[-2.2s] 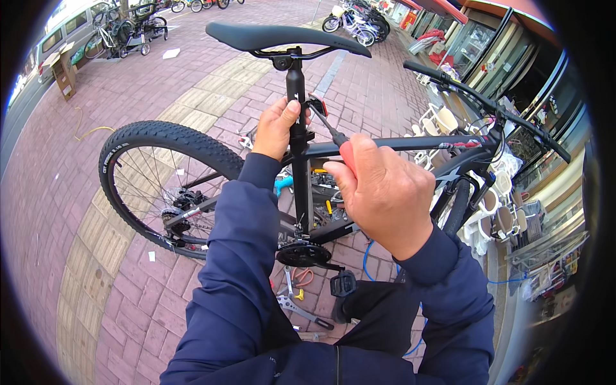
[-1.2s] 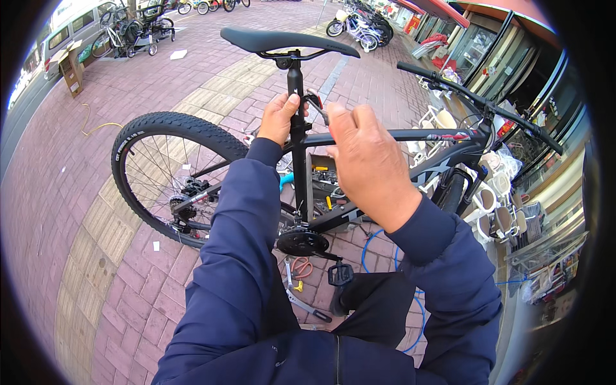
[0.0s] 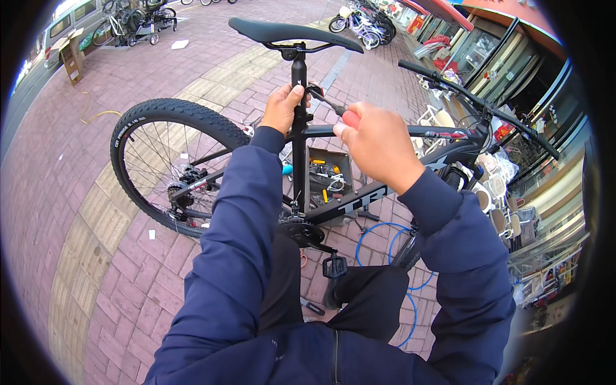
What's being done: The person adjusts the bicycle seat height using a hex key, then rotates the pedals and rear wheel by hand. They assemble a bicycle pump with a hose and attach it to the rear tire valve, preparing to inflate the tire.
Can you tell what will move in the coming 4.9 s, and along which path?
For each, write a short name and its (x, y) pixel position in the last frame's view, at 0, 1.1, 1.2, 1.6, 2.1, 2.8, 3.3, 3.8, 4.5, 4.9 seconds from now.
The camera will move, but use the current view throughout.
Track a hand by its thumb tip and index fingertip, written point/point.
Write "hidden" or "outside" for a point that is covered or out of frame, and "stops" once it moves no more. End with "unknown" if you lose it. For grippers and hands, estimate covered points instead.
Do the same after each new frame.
red-handled screwdriver: (344, 113) (347, 107) (349, 109) (349, 108) (372, 170) (361, 111) (357, 111) (357, 111) (344, 92) (339, 94)
red rear reflector with clamp: (316, 91) (316, 92) (316, 91) (314, 91) (315, 87) (317, 79) stops
left hand: (301, 85)/(307, 91) (302, 86)/(307, 90) (300, 86)/(307, 90) (300, 88)/(306, 93) (298, 83)/(305, 88) (296, 65)/(307, 76) (296, 66)/(309, 74) (295, 66)/(307, 79) (297, 66)/(311, 73) (297, 65)/(307, 80)
right hand: (340, 129)/(350, 121) (344, 122)/(355, 118) (348, 113)/(356, 113) (350, 114)/(352, 119) (376, 182)/(377, 170) (362, 124)/(369, 109) (359, 125)/(367, 110) (361, 124)/(368, 110) (349, 104)/(356, 87) (344, 106)/(349, 107)

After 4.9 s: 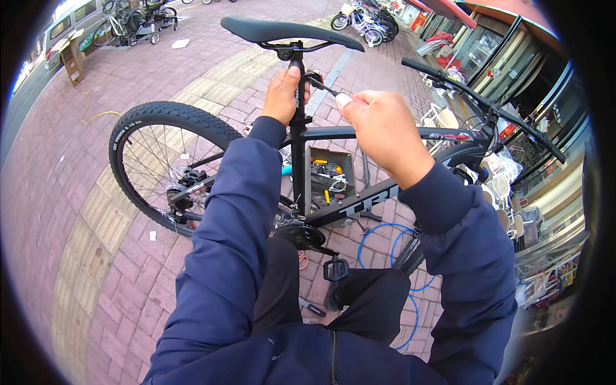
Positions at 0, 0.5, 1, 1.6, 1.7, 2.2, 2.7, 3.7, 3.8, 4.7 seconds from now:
right hand: (344, 108)/(349, 109) (344, 113)/(351, 110) (349, 124)/(358, 110) (344, 110)/(349, 104) (345, 111)/(349, 102) (341, 120)/(346, 101) (342, 112)/(347, 97) (348, 112)/(347, 110) (348, 113)/(347, 106) (346, 106)/(347, 110)

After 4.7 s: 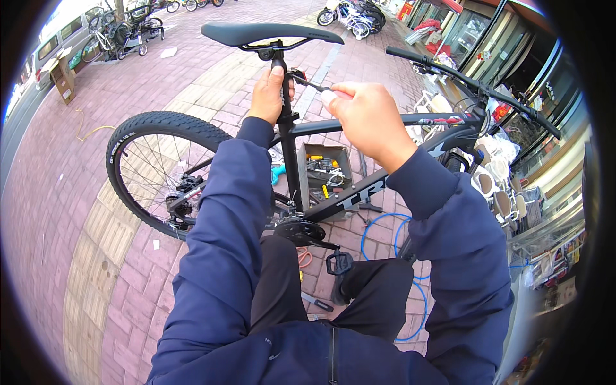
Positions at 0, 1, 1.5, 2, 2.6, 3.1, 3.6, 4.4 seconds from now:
red-handled screwdriver: (325, 90) (334, 101) (356, 165) (336, 113) (338, 105) (327, 97) (324, 94) (319, 89)
right hand: (329, 99)/(331, 103) (344, 108)/(340, 125) (359, 173)/(358, 159) (338, 127)/(344, 109) (343, 114)/(348, 109) (335, 118)/(340, 105) (325, 102)/(326, 86) (325, 108)/(327, 97)

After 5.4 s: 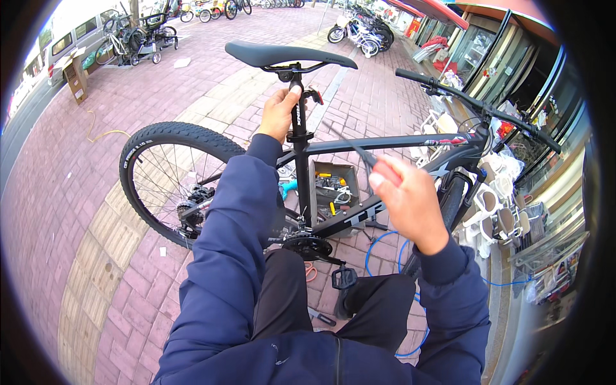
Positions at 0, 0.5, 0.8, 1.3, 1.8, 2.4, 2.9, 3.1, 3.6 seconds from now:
red-handled screwdriver: (369, 159) (396, 264) (400, 265) (400, 266) (402, 265) (401, 267) (402, 268) (403, 267) (397, 253)
red rear reflector with clamp: (316, 96) (310, 98) (303, 100) (301, 97) (298, 98) (273, 99) stops
left hand: (298, 87)/(303, 94) (297, 95)/(301, 89) (287, 89)/(286, 86) (316, 96)/(281, 87) (311, 98)/(277, 86) (283, 98)/(282, 90) (276, 91)/(281, 88) (275, 91)/(281, 88) (286, 102)/(294, 97)
right hand: (376, 179)/(378, 169) (399, 270)/(397, 266) (403, 272)/(400, 266) (400, 275)/(400, 268) (403, 274)/(403, 266) (401, 276)/(404, 265) (402, 276)/(402, 270) (402, 276)/(402, 270) (400, 260)/(401, 253)

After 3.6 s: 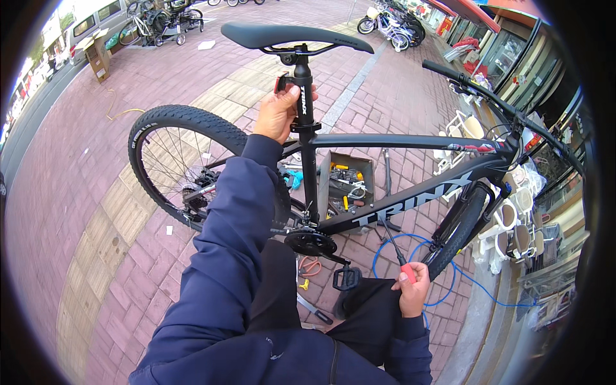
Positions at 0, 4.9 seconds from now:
red rear reflector with clamp: (280, 85) (271, 121)
left hand: (296, 87)/(305, 83) (296, 118)/(292, 96)
right hand: (405, 271)/(408, 263) (326, 42)/(315, 51)

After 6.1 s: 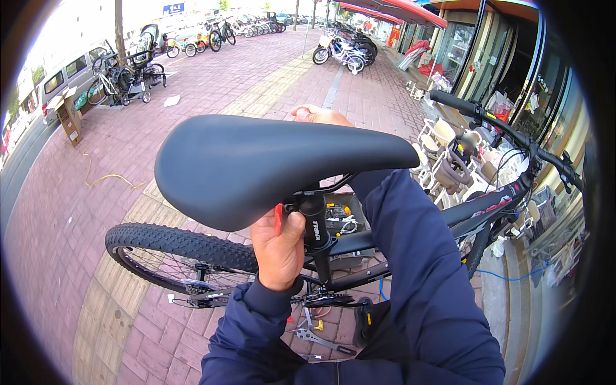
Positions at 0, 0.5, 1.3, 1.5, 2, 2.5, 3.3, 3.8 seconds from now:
red-handled screwdriver: (302, 114) (302, 113) (418, 162) (417, 285) (334, 345) (333, 350) (333, 356) (333, 356)
red rear reflector with clamp: (278, 218) (280, 218) (278, 184) (273, 172) (253, 154) (248, 153) stops
left hand: (297, 214)/(288, 184) (296, 213)/(289, 183) (296, 190)/(286, 166) (290, 171)/(287, 157) (280, 167)/(267, 158) (331, 275)/(329, 270) (318, 275)/(312, 274) (306, 274)/(298, 272)
right hand: (297, 113)/(291, 122) (299, 114)/(293, 119) (406, 128)/(399, 135) (409, 257)/(394, 248) (337, 351)/(335, 344) (337, 357)/(336, 346) (358, 302)/(363, 299) (371, 313)/(373, 314)

